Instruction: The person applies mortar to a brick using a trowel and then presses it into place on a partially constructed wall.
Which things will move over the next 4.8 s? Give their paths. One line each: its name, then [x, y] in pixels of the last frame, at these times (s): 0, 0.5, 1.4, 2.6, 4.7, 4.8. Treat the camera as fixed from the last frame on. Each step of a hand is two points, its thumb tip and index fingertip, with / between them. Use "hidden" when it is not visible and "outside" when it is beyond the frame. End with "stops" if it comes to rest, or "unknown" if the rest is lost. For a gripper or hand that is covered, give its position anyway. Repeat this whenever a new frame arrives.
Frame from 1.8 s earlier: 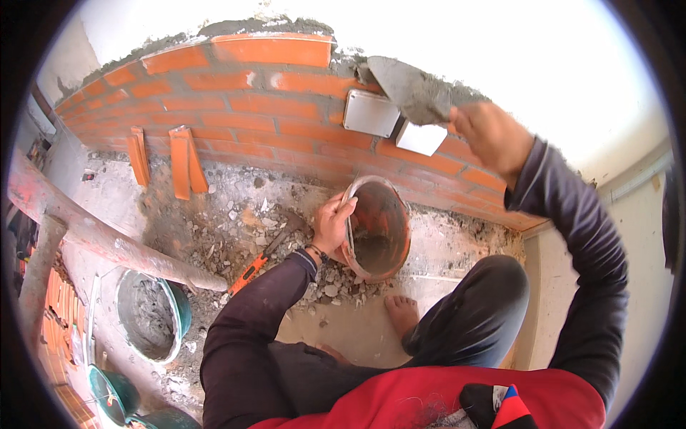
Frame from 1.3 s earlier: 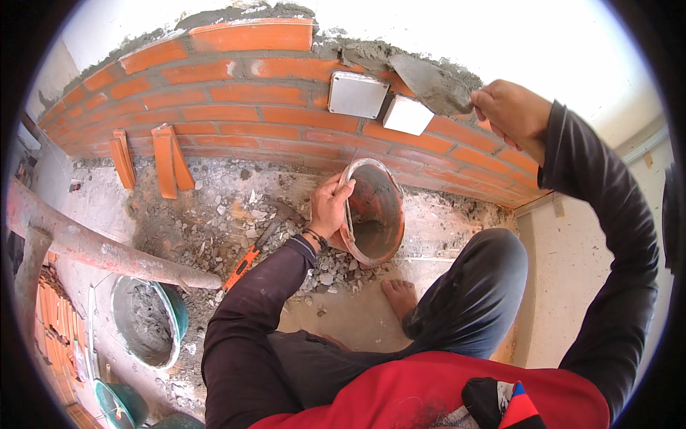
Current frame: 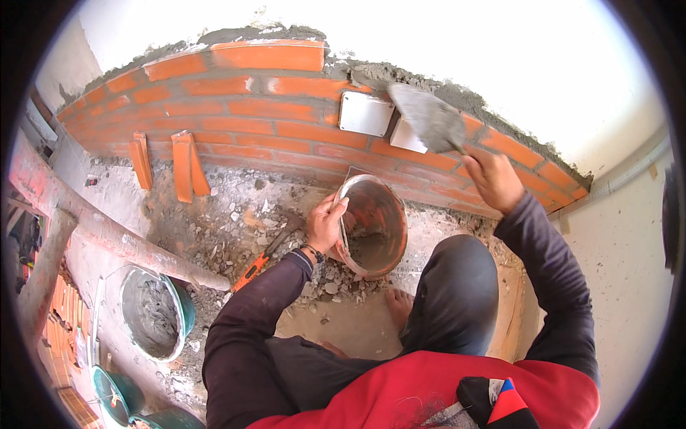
metal trowel with wooden handle: [436, 123] [433, 114] [429, 95] [425, 91] [460, 125] [434, 128]
right hand: [467, 158]/[468, 159] [461, 143]/[471, 154] [460, 100]/[473, 98] [453, 86]/[472, 94] [480, 166]/[482, 158] [459, 164]/[463, 159]

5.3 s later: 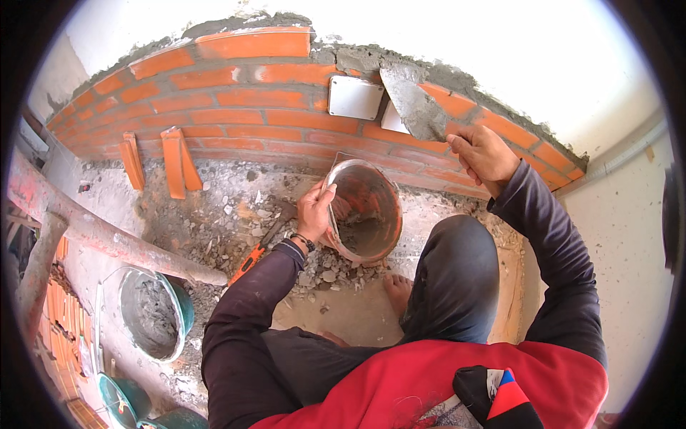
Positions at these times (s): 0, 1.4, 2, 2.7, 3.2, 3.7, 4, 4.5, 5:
metal trowel with wooden handle: [421, 112] [431, 118] [424, 103] [424, 92] [398, 85] [403, 72] [428, 81] stops
left hand: [332, 187]/[335, 186] [337, 188]/[338, 188] [343, 189]/[343, 189] [347, 191]/[346, 199] [346, 189]/[346, 195] [348, 187]/[347, 193] [344, 188]/[343, 196] stops
right hand: [452, 136]/[459, 155] [462, 134]/[469, 158] [454, 113]/[456, 134] [450, 112]/[457, 130] [429, 94]/[438, 113] [431, 63]/[453, 81] [461, 82]/[474, 100] [454, 80]/[470, 97] [459, 79]/[477, 96]

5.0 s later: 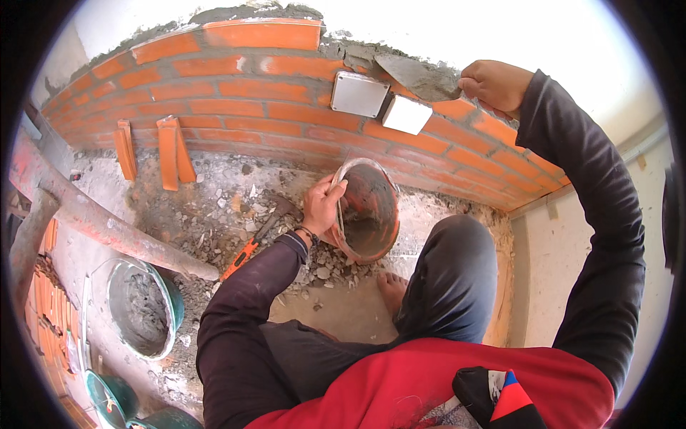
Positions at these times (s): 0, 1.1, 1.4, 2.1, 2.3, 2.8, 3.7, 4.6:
metal trowel with wooden handle: [430, 80] [438, 101] [452, 97] [414, 80] [404, 75] [419, 76] [448, 97] [398, 206]
left hand: [343, 183]/[340, 194] [335, 185]/[335, 191] [335, 185]/[334, 193] [338, 184]/[339, 186] [341, 183]/[341, 188] [342, 183]/[341, 186] [335, 183]/[337, 187] [349, 185]/[350, 182]
right hand: [464, 81]/[480, 99] [457, 136]/[467, 137] [471, 141]/[477, 139] [439, 116]/[448, 110] [430, 113]/[439, 108] [442, 111]/[449, 111] [476, 130]/[480, 127] [439, 196]/[436, 193]

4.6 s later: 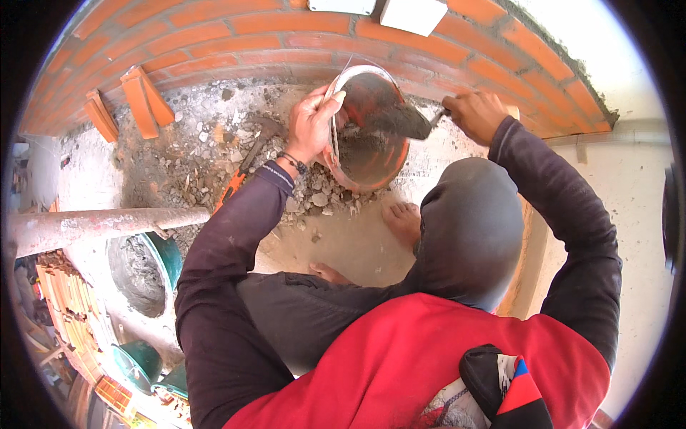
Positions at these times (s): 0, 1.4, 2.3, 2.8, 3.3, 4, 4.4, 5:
metal trowel with wooden handle: [405, 121] [433, 121] [477, 11] [483, 32] [505, 13] [520, 14] [523, 28] [489, 36]
left hand: [340, 97]/[342, 94] [318, 101]/[321, 96] [319, 96]/[325, 95] [319, 95]/[325, 94] [331, 92]/[334, 92] [340, 87]/[342, 90] [334, 88]/[336, 91] [320, 95]/[325, 92]
right hand: [457, 113]/[453, 109] [456, 149]/[463, 147] [500, 60]/[501, 77] [516, 71]/[516, 93] [550, 36]/[557, 70] [557, 26]/[573, 61] [564, 54]/[569, 82] [502, 84]/[499, 94]

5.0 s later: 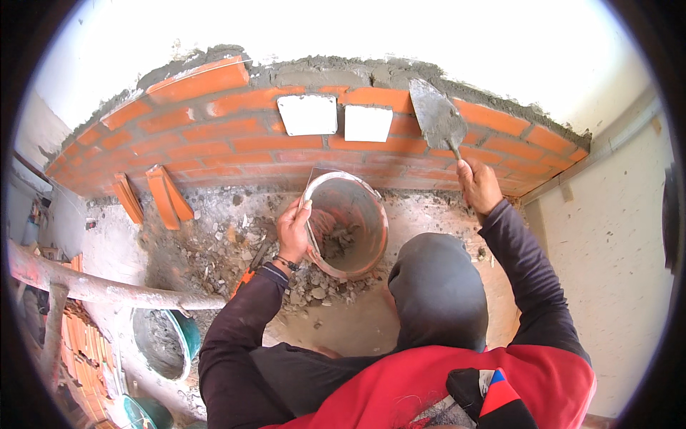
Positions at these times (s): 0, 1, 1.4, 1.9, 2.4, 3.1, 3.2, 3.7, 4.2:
metal trowel with wooden handle: [441, 120] [443, 119] [392, 111] [404, 169] [393, 240] [415, 229] [415, 242] [377, 148] [358, 190]
orange plastic bucket: [344, 225] [346, 225] [346, 226] [343, 225] [330, 225] [326, 223] [322, 226] stops
left hand: [307, 206]/[313, 202] [310, 205]/[314, 200] [310, 204]/[315, 204] [305, 205]/[310, 198] [284, 209]/[292, 203] [279, 210]/[289, 205] [279, 210]/[288, 207] [219, 238]/[212, 236] [170, 192]/[146, 201]
right hand: [459, 164]/[460, 174] [454, 168]/[457, 175] [417, 153]/[428, 148] [436, 198]/[443, 209] [429, 250]/[430, 256] [415, 249]/[409, 241] [421, 245]/[416, 238] [405, 188]/[407, 183] [393, 215]/[401, 209]

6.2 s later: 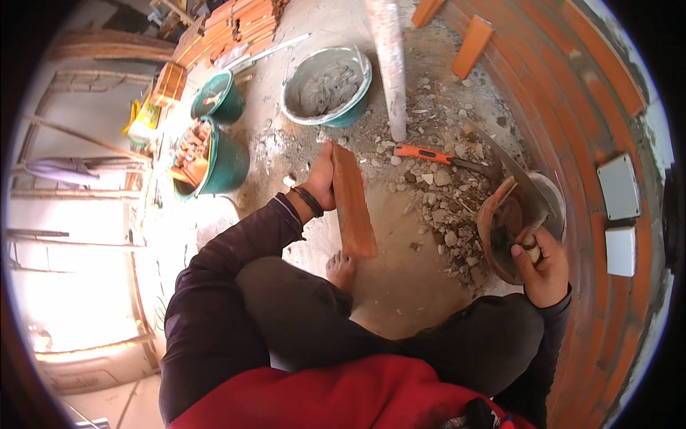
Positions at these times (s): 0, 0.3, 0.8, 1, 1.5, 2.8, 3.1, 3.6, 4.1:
metal trowel with wooden handle: [517, 184] [460, 145] [333, 64] [341, 72] [339, 78] [330, 98] [338, 107] [337, 121] [328, 113]
grooved orange clay brick: [353, 201] [350, 191] [322, 180] [314, 172] [295, 143] [282, 184] [278, 178] [287, 170] [271, 167]
left hand: [324, 137]/[356, 156] [310, 160]/[338, 161] [294, 162]/[320, 156] [291, 159]/[316, 151] [274, 140]/[296, 122] [264, 190]/[283, 172] [263, 182]/[284, 160] [269, 177]/[290, 152] [253, 174]/[273, 150]
right hand: [517, 248]/[522, 244] [483, 218]/[489, 207] [350, 59]/[359, 51] [349, 58]/[358, 54] [348, 59]/[353, 59] [338, 83]/[347, 73] [341, 83]/[348, 80] [349, 104]/[353, 94] [351, 120]/[360, 117]

